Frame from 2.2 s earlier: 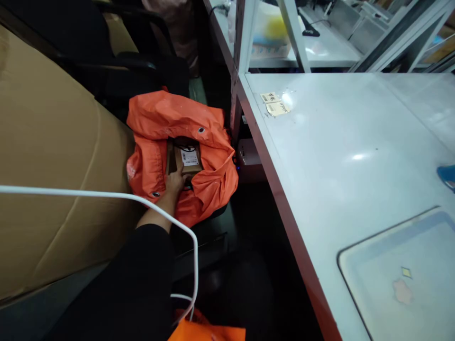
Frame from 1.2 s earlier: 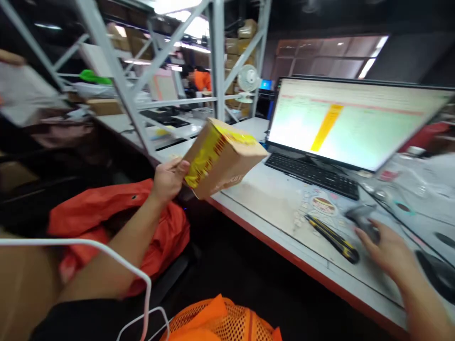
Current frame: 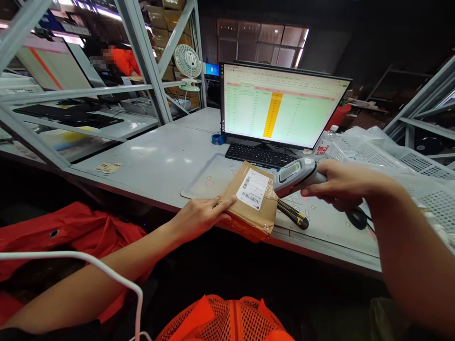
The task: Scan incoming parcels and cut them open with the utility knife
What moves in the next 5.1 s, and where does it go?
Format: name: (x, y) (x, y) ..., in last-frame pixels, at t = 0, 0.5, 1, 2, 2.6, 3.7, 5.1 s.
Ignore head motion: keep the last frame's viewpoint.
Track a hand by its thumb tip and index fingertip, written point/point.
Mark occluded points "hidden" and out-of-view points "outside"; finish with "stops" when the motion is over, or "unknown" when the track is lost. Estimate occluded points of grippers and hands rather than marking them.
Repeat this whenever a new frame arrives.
cardboard parcel with yellow tape: (250, 200) (208, 178) (212, 172) (215, 172) (223, 174) (220, 184) (217, 174)
black and yellow utility knife: (291, 214) (291, 214) (291, 214) (291, 214) (274, 203) (258, 197) (274, 190)
left hand: (228, 218)/(234, 198) (179, 183)/(186, 181) (204, 191)/(184, 168) (208, 193)/(183, 166) (210, 186)/(211, 170) (208, 194)/(212, 177) (223, 199)/(195, 172)

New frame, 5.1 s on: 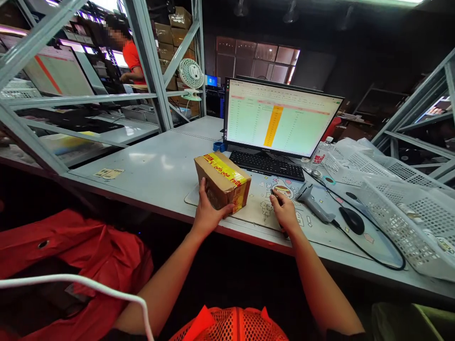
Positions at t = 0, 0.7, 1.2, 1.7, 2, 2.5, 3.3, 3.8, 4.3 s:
cardboard parcel with yellow tape: (223, 181) (217, 184) (219, 186) (220, 196) (220, 193) (221, 190) stops
black and yellow utility knife: (277, 197) (260, 172) (259, 186) (212, 158) (219, 163) (306, 193) hidden hidden (269, 203)
left hand: (230, 206)/(201, 179) (204, 197)/(202, 177) (205, 199)/(204, 180) (202, 202)/(208, 180) (201, 202)/(205, 176) (200, 201)/(202, 173) (228, 189)/(225, 181) (230, 191)/(226, 182) (233, 196)/(223, 190)
right hand: (270, 196)/(269, 192) (253, 173)/(251, 169) (252, 186)/(247, 180) (202, 169)/(199, 170) (209, 173)/(206, 174) (289, 197)/(282, 197) (222, 180)/(221, 167) (219, 170)/(232, 180) (221, 170)/(237, 179)

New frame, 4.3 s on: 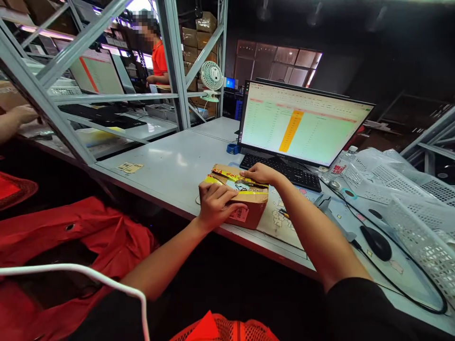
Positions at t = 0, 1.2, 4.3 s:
gray barcode scanner: (331, 212) hidden (341, 216)
left hand: (247, 202)/(237, 195) (242, 180)/(236, 181) (260, 201)/(259, 190)
right hand: (236, 173)/(251, 184) (251, 159)/(254, 165) (367, 236)/(372, 226)

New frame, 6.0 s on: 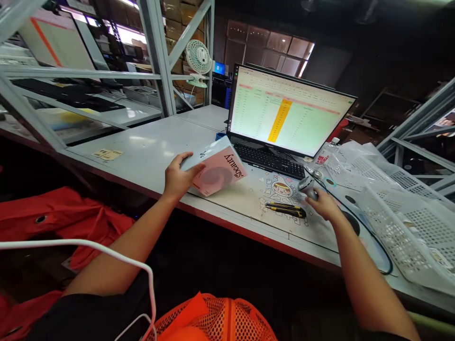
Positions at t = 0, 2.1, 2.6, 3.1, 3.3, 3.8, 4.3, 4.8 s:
gray barcode scanner: (309, 188) (306, 203) stops
black computer mouse: (352, 223) (346, 215) (345, 214) (342, 215) stops
right hand: (306, 198)/(308, 191) (340, 218)/(340, 210) (340, 218)/(340, 211) (339, 219)/(339, 212) stops

